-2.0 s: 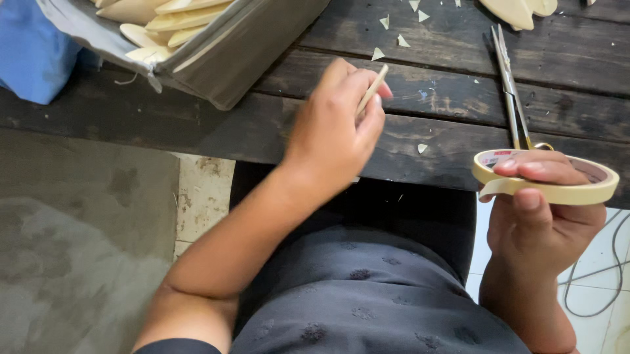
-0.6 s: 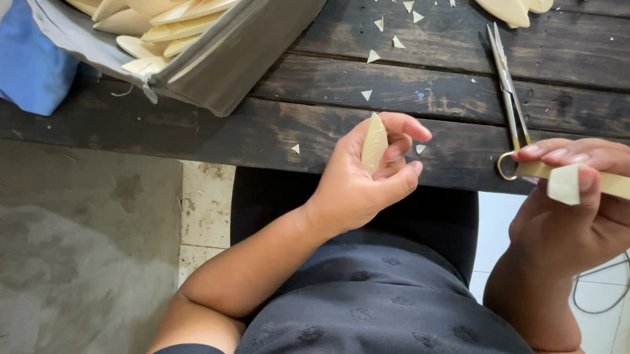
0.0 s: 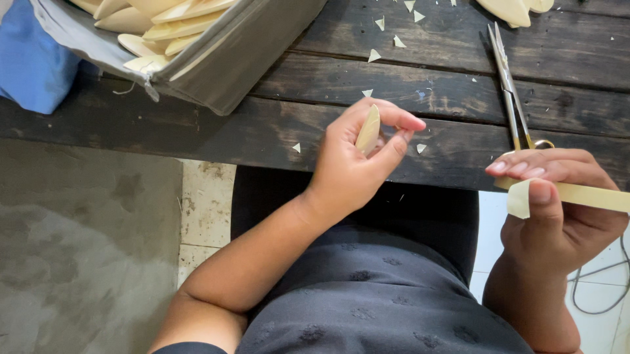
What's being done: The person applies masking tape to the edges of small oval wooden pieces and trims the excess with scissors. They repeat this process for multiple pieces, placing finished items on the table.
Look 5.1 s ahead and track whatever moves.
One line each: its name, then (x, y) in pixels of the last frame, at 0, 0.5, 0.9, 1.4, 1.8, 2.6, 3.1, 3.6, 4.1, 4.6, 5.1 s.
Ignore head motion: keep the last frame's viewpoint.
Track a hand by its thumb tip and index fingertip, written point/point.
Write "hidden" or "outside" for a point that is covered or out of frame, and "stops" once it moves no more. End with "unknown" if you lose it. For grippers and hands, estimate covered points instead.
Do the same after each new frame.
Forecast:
small oval wooden piece: (368, 132) (366, 124) (389, 143) (412, 160) (456, 160) (474, 175) (482, 177) (478, 173) (477, 172) stops
roll of masking tape: (571, 194) (575, 194) (556, 183) (509, 185) (544, 178) (570, 203) (569, 209) (565, 199) stops
left hand: (407, 132)/(417, 130) (419, 126)/(400, 128) (363, 94)/(425, 98) (403, 137)/(435, 102) (411, 162)/(439, 129) (437, 188)/(451, 165) (438, 196)/(459, 174) (437, 200)/(459, 178) (436, 201)/(459, 182) (437, 201)/(457, 182) (443, 207)/(457, 174)
right hand: (539, 179)/(529, 182) (541, 180)/(534, 181) (515, 173)/(507, 172) (457, 193)/(454, 202) (486, 181)/(486, 187) (474, 184)/(503, 189) (468, 194)/(504, 203) (468, 189)/(510, 195) (468, 186)/(511, 193) stops

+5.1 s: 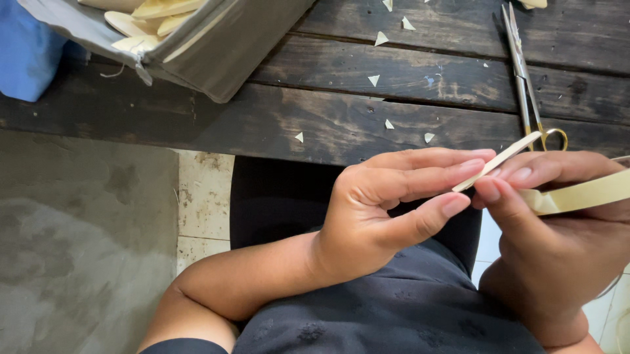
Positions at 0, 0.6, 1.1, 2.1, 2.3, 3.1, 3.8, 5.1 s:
small oval wooden piece: (497, 161) (509, 155) (516, 154) (531, 158) (532, 159) (508, 145) (488, 136) (499, 147)
roll of masking tape: (587, 191) (588, 193) (590, 197) (607, 205) (610, 206) (603, 196) (597, 231) (597, 228)
left hand: (461, 203)/(476, 168) (454, 192)/(474, 171) (460, 196)/(473, 174) (470, 200)/(486, 183) (470, 202)/(486, 184) (438, 176)/(444, 177) (432, 173)/(428, 179) (443, 189)/(435, 195)
right hand: (479, 175)/(524, 188) (468, 172)/(504, 186) (465, 174)/(498, 190) (493, 176)/(522, 192) (495, 179)/(525, 192) (610, 215)/outside (448, 189)/(500, 166) (488, 147)/(507, 165)

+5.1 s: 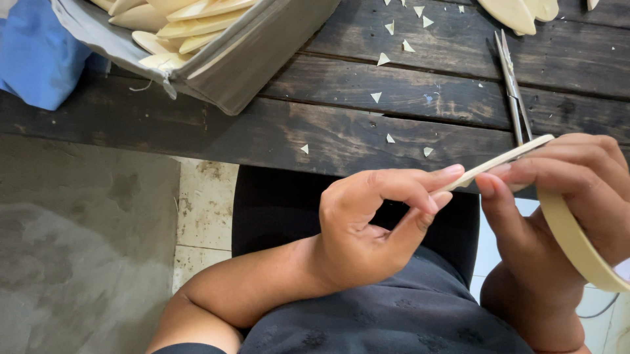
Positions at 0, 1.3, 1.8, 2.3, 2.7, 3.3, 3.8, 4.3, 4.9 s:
small oval wooden piece: (492, 164) (470, 174) (472, 166) (501, 184) (499, 185) (500, 188) (495, 182) stops
roll of masking tape: (585, 241) (598, 240) (601, 251) (608, 246) (606, 246) (607, 247) (605, 248) (599, 260) (587, 261)
left hand: (442, 202)/(434, 207) (454, 201)/(457, 139) (437, 190)/(450, 169) (458, 210)/(472, 182) (462, 214)/(473, 182) (465, 218)/(475, 186) (458, 212)/(470, 183) stops
right hand: (483, 164)/(501, 180) (487, 160)/(502, 145) (508, 223)/(530, 176) (515, 191)/(542, 194) (519, 185)/(544, 192) (521, 184)/(546, 194) (520, 189)/(545, 195) (476, 188)/(542, 225) (485, 188)/(537, 223)

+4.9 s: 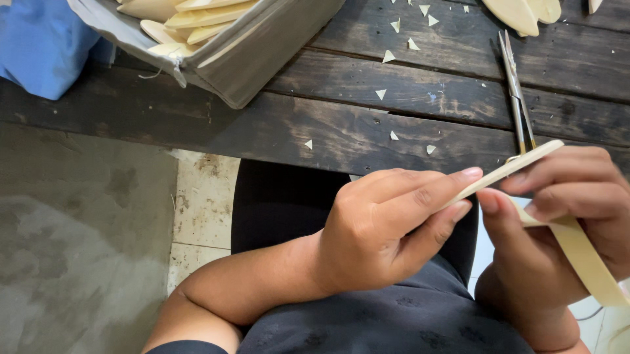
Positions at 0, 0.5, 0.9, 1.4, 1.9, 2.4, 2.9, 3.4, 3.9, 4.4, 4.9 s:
small oval wooden piece: (500, 174) (480, 177) (484, 184) (485, 185) (489, 185) (488, 184) (478, 183) (456, 183) (447, 169) (457, 175) (457, 176)
roll of masking tape: (587, 256) (574, 256) (586, 258) (585, 255) (590, 254) (589, 249) (591, 244) (576, 237) stops
left hand: (458, 205)/(476, 175) (450, 200)/(450, 189) (449, 203)/(449, 197) (452, 208)/(454, 191) (453, 210)/(454, 193) (453, 209)/(458, 192) (445, 195)/(448, 196) (444, 190)/(449, 192) (430, 182)/(426, 184) (438, 188)/(439, 182) (437, 188)/(439, 186)
right hand: (488, 184)/(538, 219) (464, 180)/(517, 216) (482, 195)/(519, 213) (495, 186)/(524, 205) (495, 185)/(527, 204) (494, 183)/(522, 199) (485, 176)/(527, 164) (467, 184)/(503, 167) (471, 183)/(494, 184) (485, 168)/(502, 176) (484, 165)/(504, 176)

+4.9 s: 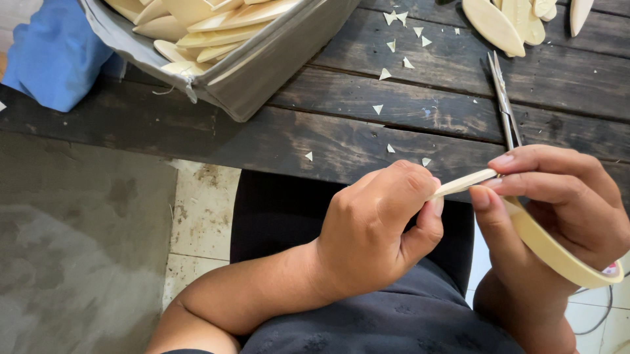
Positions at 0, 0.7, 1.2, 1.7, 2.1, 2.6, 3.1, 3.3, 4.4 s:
small oval wooden piece: (449, 188) (450, 192) (455, 191) (455, 183) (458, 186) (463, 187) (460, 190) (460, 190) (437, 197)
roll of masking tape: (563, 246) (564, 249) (572, 255) (555, 250) (563, 263) (570, 256) (565, 254) (565, 253) (555, 247)
left hand: (431, 200)/(432, 197) (426, 206)/(437, 198) (435, 208)/(438, 190) (432, 202)/(436, 187) (437, 204)/(442, 189) (440, 205)/(448, 190) (438, 207)/(445, 193) (439, 207)/(445, 192) (440, 204)/(421, 205)
right hand: (474, 177)/(494, 189) (472, 182)/(496, 192) (482, 183)/(508, 197) (450, 195)/(499, 217) (465, 206)/(514, 229) (474, 186)/(514, 216) (474, 186)/(512, 211) (473, 186)/(511, 210) (459, 188)/(485, 185)

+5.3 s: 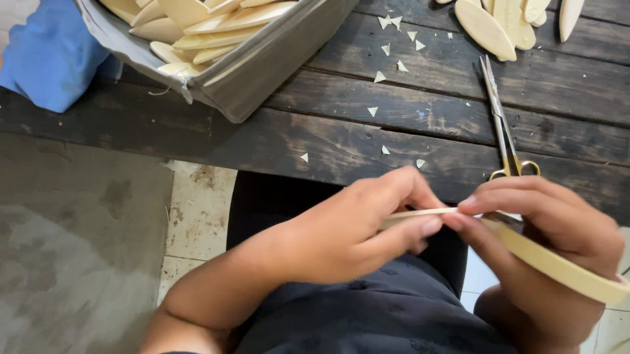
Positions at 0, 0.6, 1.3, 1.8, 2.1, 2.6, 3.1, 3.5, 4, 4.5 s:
small oval wooden piece: (421, 213) (445, 189) (449, 193) (440, 194) (445, 195) (445, 194) (437, 189) (434, 188) (432, 191) (418, 198)
roll of masking tape: (561, 261) (574, 256) (561, 251) (561, 255) (574, 258) (563, 253) (551, 244) (544, 243) (543, 245) (556, 238)
left hand: (434, 221)/(432, 222) (441, 199)/(454, 180) (443, 205)/(459, 177) (445, 200)/(442, 192) (448, 203)/(445, 195) (441, 204)/(446, 189) (436, 197)/(434, 187) (429, 195)/(431, 189) (416, 206)/(437, 182) (428, 198)/(416, 198)
right hand: (446, 212)/(472, 209) (468, 198)/(486, 196) (468, 186)/(485, 194) (455, 198)/(475, 201) (464, 199)/(478, 202) (460, 192)/(480, 201) (454, 184)/(474, 192) (449, 183)/(470, 193) (452, 181)/(469, 193) (442, 204)/(462, 198)

